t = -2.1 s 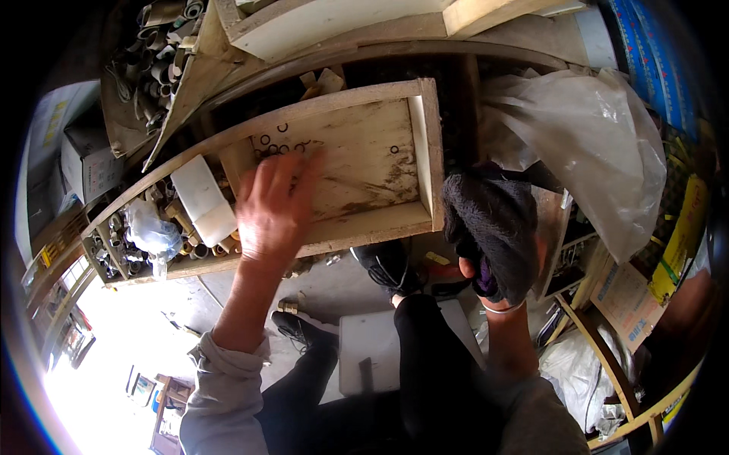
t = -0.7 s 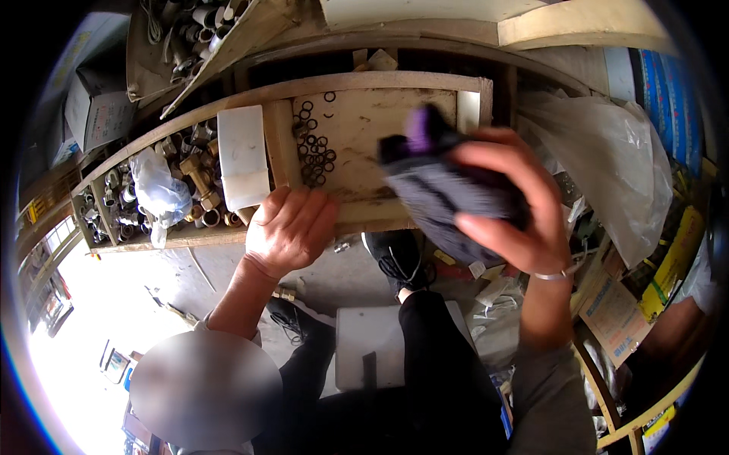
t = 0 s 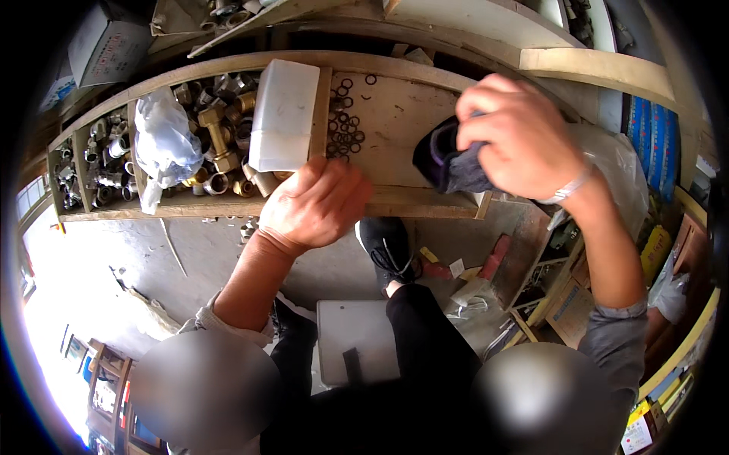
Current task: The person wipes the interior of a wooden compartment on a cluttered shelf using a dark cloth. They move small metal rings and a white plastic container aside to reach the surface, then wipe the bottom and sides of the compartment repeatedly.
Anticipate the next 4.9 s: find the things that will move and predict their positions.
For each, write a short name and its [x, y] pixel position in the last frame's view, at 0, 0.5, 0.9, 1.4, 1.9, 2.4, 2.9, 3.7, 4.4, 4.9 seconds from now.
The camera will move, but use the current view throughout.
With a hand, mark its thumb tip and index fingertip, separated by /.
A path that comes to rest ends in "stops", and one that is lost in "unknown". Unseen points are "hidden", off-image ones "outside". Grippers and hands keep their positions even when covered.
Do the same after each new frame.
dark grey and purple cloth: [452, 159] [554, 225] [540, 239] [483, 212] [406, 149] [395, 137] [426, 144] [456, 151] [535, 209] [474, 188]
white translucent plastic container: [285, 116] [285, 116] [285, 116] [262, 120] [269, 118] stops
left hand: [344, 195]/[352, 182] [385, 206]/[397, 181] [444, 204]/[444, 178] [336, 195]/[329, 189] [346, 186]/[335, 188] [345, 186]/[335, 187] [349, 184]/[338, 187] [351, 185]/[342, 181] [363, 185]/[352, 185] [355, 182]/[345, 174]
right hand: [495, 143]/[479, 144] [582, 230]/[541, 199] [566, 228]/[530, 200] [518, 236]/[512, 184] [413, 198]/[395, 176] [395, 152]/[397, 140] [440, 135]/[445, 135] [458, 189]/[451, 183] [516, 219]/[514, 220] [501, 172]/[490, 158]

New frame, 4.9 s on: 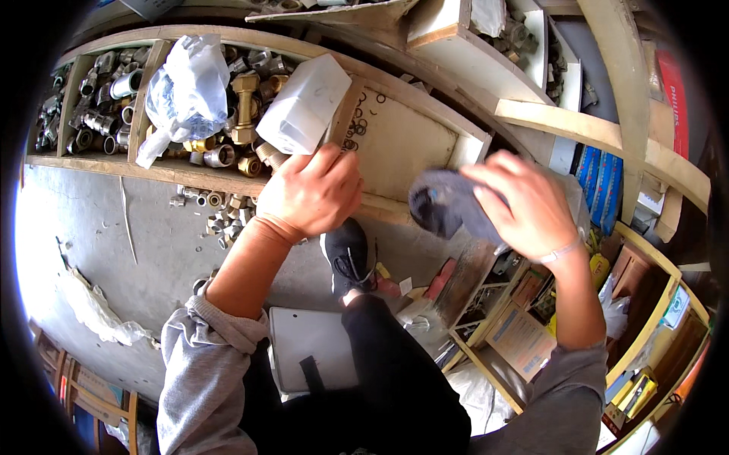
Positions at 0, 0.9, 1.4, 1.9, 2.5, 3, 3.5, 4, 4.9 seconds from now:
dark grey and purple cloth: [456, 205] [457, 163] [484, 260] [465, 150] [470, 146] [489, 277] [474, 200] [423, 154] [436, 156]
left hand: [353, 185]/[347, 176] [359, 186]/[350, 183] [362, 187]/[354, 181] [356, 185]/[345, 182] [358, 187]/[350, 181] [360, 186]/[354, 177] [331, 185]/[341, 168] [327, 178]/[340, 167] [315, 157]/[329, 152]
right hand: [481, 194]/[472, 183] [450, 221]/[447, 211] [482, 281]/[484, 280] [469, 178]/[468, 163] [440, 206]/[442, 201] [492, 278]/[487, 271] [485, 215]/[488, 185] [376, 188]/[354, 186] [421, 195]/[408, 191]

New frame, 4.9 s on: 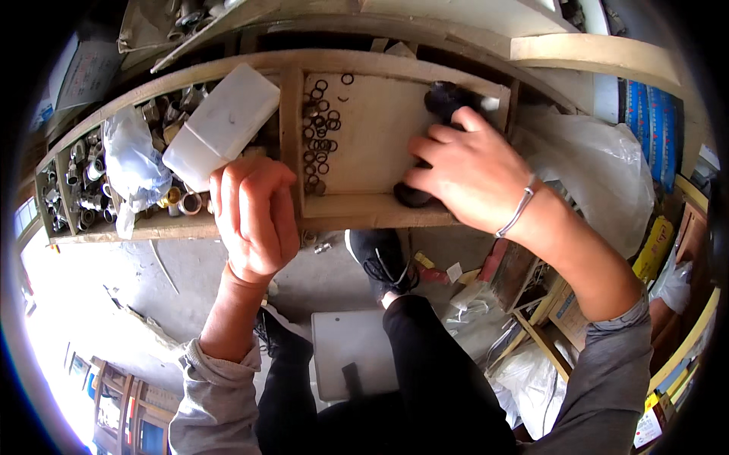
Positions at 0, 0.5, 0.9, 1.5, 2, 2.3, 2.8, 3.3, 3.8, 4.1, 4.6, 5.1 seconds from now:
dark grey and purple cloth: [442, 131] [418, 129] [410, 107] [370, 124] [378, 134] [397, 126] [361, 158] [380, 118] [364, 112] [434, 125] [494, 196] [545, 253]
bunch of small dark metal rings: [319, 134] [319, 134] [319, 134] [319, 96] [329, 156] [335, 190] stops
left hand: [275, 181]/[285, 174] [290, 179]/[298, 171] [299, 177]/[302, 166] [311, 181]/[313, 163] [314, 181]/[313, 160] [314, 182]/[316, 162] [313, 182]/[312, 164] [309, 184]/[310, 164] [316, 184]/[315, 163] [320, 181]/[316, 162] [344, 180]/[339, 157] [339, 177]/[334, 158]
right hand: [432, 184]/[417, 181] [412, 173]/[395, 133] [416, 126]/[388, 89] [375, 149]/[347, 119] [373, 153]/[347, 129] [397, 131]/[387, 98] [376, 168]/[348, 145] [393, 133]/[383, 97] [359, 120]/[365, 107] [448, 133]/[451, 120] [461, 180]/[479, 179] [514, 219]/[504, 203]

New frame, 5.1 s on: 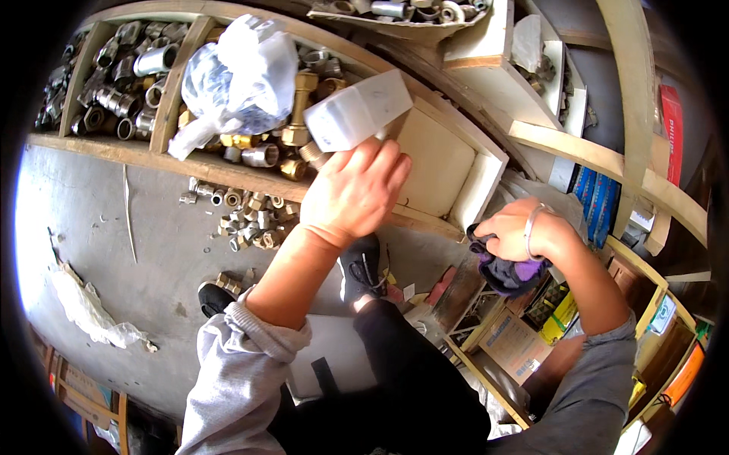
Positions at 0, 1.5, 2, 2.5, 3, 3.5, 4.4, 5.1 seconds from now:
dark grey and purple cloth: [510, 267] [478, 247] [476, 236] [505, 296] [475, 214] [473, 231] [479, 303] [434, 154]
left hand: [389, 182]/[396, 166] [383, 182]/[392, 164] [390, 181]/[396, 165] [383, 182]/[391, 164] [370, 180]/[378, 164] [384, 180]/[391, 163] [378, 182]/[391, 167] [430, 195]/[443, 185]
right hand: [494, 241]/[482, 231] [463, 223]/[461, 219] [456, 223]/[468, 225] [481, 272]/[477, 265] [487, 218]/[475, 202] [458, 219]/[458, 215] [478, 286]/[475, 278] [496, 210]/[491, 200]

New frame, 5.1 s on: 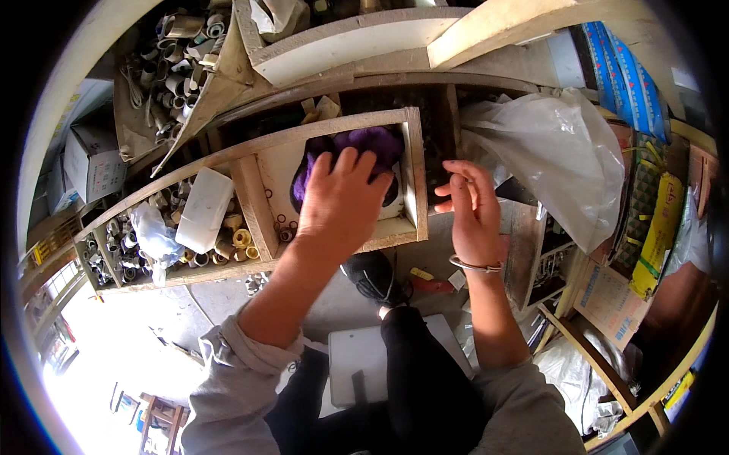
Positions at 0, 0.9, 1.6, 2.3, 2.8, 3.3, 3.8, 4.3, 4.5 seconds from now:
dark grey and purple cloth: [347, 159] [365, 207] [332, 189] [348, 194] [328, 185] [312, 180] [320, 186] [317, 181] [319, 174]
left hand: [367, 201]/[380, 181] [427, 245]/[434, 241] [377, 229]/[391, 220] [389, 220]/[400, 215] [397, 223]/[391, 217] [381, 200]/[377, 185] [395, 211]/[382, 198] [391, 221]/[397, 194] [373, 217]/[382, 208]
right hand: [455, 178]/[450, 166] [493, 204]/[479, 205] [476, 204]/[460, 213] [486, 210]/[473, 216] [477, 208]/[462, 216] [476, 205]/[459, 213] [444, 192]/[430, 201] [441, 184]/[426, 192] [441, 186]/[427, 192]

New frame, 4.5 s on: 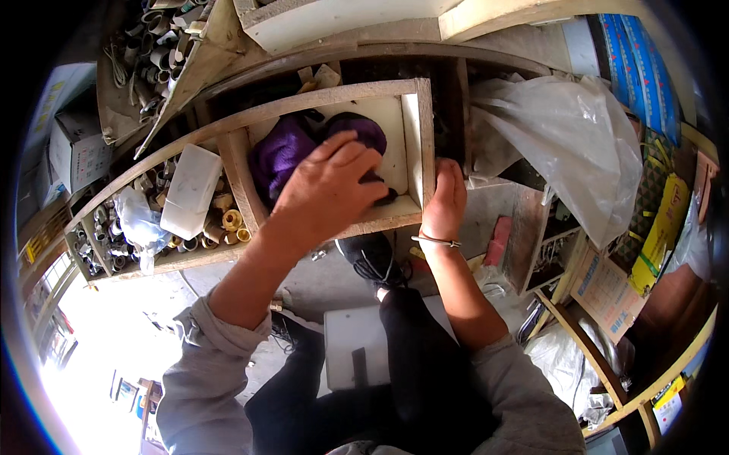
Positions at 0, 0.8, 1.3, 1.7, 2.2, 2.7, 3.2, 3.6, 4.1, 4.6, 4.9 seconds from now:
dark grey and purple cloth: [310, 150] [315, 152] [308, 143] [296, 150] [316, 156] [324, 157] [352, 197] [357, 218] [326, 166] [392, 254] [291, 156]
left hand: [370, 196]/[380, 187] [379, 198]/[397, 190] [351, 200]/[364, 197] [372, 159]/[378, 148] [372, 153]/[372, 114] [378, 162]/[388, 121] [431, 229]/[431, 221] [433, 227]/[447, 188] [381, 203]/[388, 196] [469, 289]/[460, 268] [377, 173]/[387, 155]
right hand: [444, 163]/[428, 169] [442, 163]/[426, 168] [443, 162]/[427, 169] [443, 163]/[427, 169] [442, 162]/[426, 169] [441, 162]/[423, 166] [458, 165]/[450, 178] [528, 207]/[512, 225] [484, 201]/[466, 221] [497, 201]/[484, 220] [488, 202]/[476, 224]

